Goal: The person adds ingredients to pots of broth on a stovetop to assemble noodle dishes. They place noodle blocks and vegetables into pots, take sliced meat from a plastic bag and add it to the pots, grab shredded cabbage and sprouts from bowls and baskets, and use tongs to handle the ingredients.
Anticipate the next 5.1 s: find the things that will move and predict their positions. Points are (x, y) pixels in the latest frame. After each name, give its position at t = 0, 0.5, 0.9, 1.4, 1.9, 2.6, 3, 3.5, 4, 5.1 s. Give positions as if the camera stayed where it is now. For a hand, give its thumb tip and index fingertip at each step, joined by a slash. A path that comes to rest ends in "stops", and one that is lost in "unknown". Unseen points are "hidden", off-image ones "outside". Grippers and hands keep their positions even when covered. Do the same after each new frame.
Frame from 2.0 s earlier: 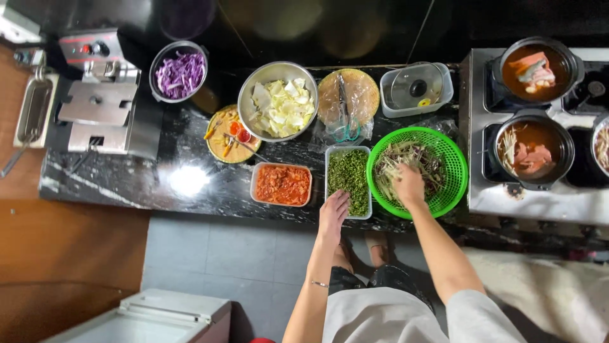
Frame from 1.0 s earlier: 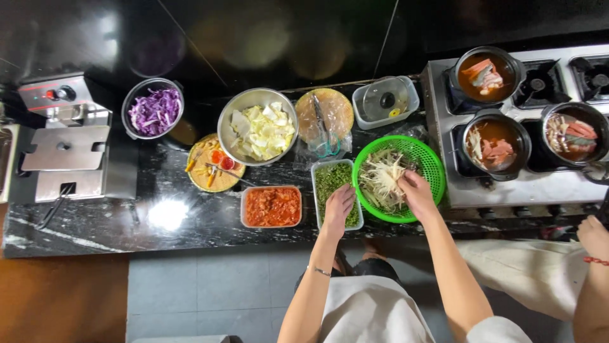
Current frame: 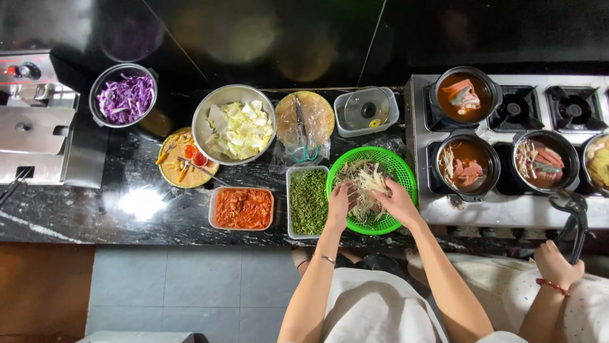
large handful of white enoki mushrooms: (372, 182) (380, 183) (372, 186) (388, 178) (447, 136) (460, 82) (459, 90) (449, 99) stops
left hand: (345, 184)/(353, 181) (346, 190)/(353, 188) (360, 185)/(363, 184) (350, 186)/(350, 183) (346, 180)/(349, 176) (339, 173)/(345, 168) (340, 172)/(346, 167) (346, 168)/(352, 164) (336, 174)/(343, 170) (315, 195)/(321, 191)
right hand: (373, 192)/(376, 186) (380, 192)/(379, 185) (381, 194)/(381, 189) (391, 186)/(389, 180) (451, 145)/(447, 141) (463, 79)/(481, 73) (471, 76)/(483, 72) (487, 69)/(482, 72) (394, 169)/(394, 163) (337, 215)/(338, 210)

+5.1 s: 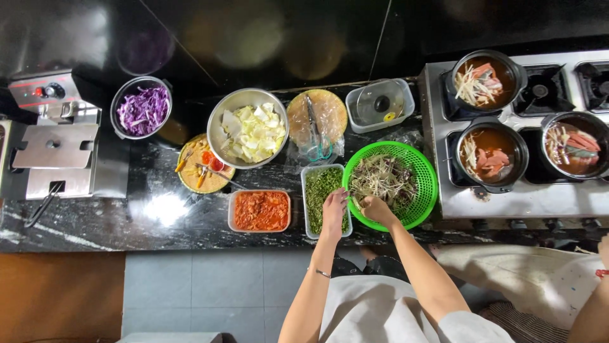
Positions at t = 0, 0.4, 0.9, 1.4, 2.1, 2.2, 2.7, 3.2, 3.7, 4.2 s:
small clump of white enoki mushrooms: (362, 203) (397, 188) (502, 155) (476, 149) stops
small clump of white enoki mushrooms: hidden hidden hidden hidden hidden hidden (372, 189) (414, 188) (583, 128) (561, 138)
left hand: (338, 192)/(344, 188) (356, 185)/(363, 183) (372, 180)/(377, 176) (357, 188)/(363, 185) (338, 196)/(344, 190) (338, 195)/(344, 189) (350, 185)/(355, 179) (359, 169)/(364, 163) (359, 171)/(364, 165) (345, 171)/(350, 166)
right hand: (361, 210)/(362, 205) (409, 193)/(407, 186) (511, 167)/(514, 162) (398, 192)/(396, 188) (370, 199)/(367, 195) (371, 199)/(368, 196) (369, 203)/(368, 201) (430, 184)/(426, 179) (608, 113)/outside (508, 131)/(504, 128)

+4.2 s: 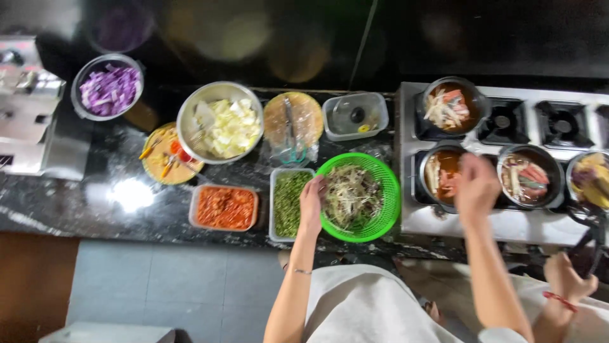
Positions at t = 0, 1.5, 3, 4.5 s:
black pot of shredded purple cabbage: (108, 88) (108, 88) (101, 130) (131, 193)
left hand: (315, 181)/(322, 176) (190, 196)/(204, 187) (71, 196)/(86, 186) (113, 213)/(141, 211)
right hand: (469, 165)/(466, 162) (243, 162)/(246, 151) (136, 140)/(156, 122) (131, 212)/(125, 190)

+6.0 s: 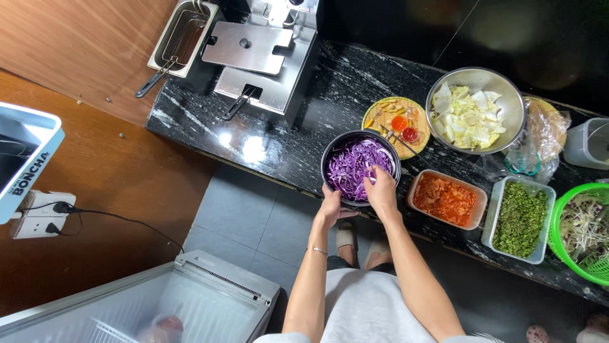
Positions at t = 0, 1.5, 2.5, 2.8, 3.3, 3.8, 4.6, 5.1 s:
large handful of shredded purple cabbage: (366, 173) (389, 170) (444, 202) (467, 212) outside outside outside outside
left hand: (340, 191)/(332, 179) (362, 154)/(387, 145) (432, 181)/(461, 171) (466, 187)/(503, 181) (525, 210)/(569, 207) outside (605, 238)/outside outside
right hand: (366, 176)/(370, 167) (397, 172)/(399, 159) (459, 206)/(461, 195) (484, 218)/(488, 209) outside outside outside outside

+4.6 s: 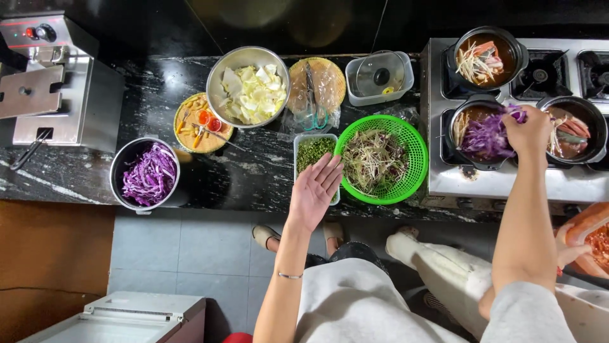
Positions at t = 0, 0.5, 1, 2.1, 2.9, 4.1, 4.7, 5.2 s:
large handful of shredded purple cabbage: (491, 133) (490, 136) (507, 134) stops
small handful of shredded purple cabbage: hidden hidden hidden (117, 176) (76, 181) outside (16, 194) (309, 229)
left hand: (310, 166)/(330, 154) (320, 162)/(340, 152) (313, 161)/(333, 150) (126, 216)/(134, 200) (103, 201)/(113, 185) (114, 198)/(127, 180) (210, 165)/(223, 151) (312, 161)/(325, 149)
right hand: (505, 118)/(510, 113) (501, 122)/(510, 119) (517, 126)/(511, 119) (166, 194)/(145, 175) (160, 168)/(145, 166) (117, 183)/(96, 175) (198, 164)/(169, 154) (369, 177)/(345, 158)

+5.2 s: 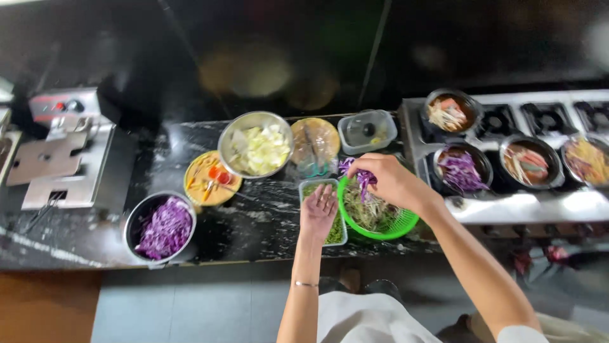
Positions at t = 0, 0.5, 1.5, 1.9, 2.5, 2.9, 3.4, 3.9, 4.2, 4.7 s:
small handful of shredded purple cabbage: (360, 176) (483, 178) (557, 139) (553, 143) (553, 143) hidden hidden hidden hidden hidden
left hand: (312, 197)/(321, 187) (341, 183)/(350, 174) (373, 203)/(370, 192) (370, 205)/(367, 194) (352, 203)/(351, 191) (276, 242)/(275, 226) (165, 300)/(167, 280) (113, 272)/(123, 254) (106, 266)/(120, 248) (92, 275)/(106, 255)
right hand: (369, 188)/(349, 175) (452, 189)/(437, 175) (517, 141)/(511, 133) (517, 135)/(511, 131) (503, 128)/(500, 123) (368, 160)/(366, 152) (190, 206)/(186, 202) (189, 242)/(164, 221) (186, 219)/(167, 218) (184, 210)/(174, 207)

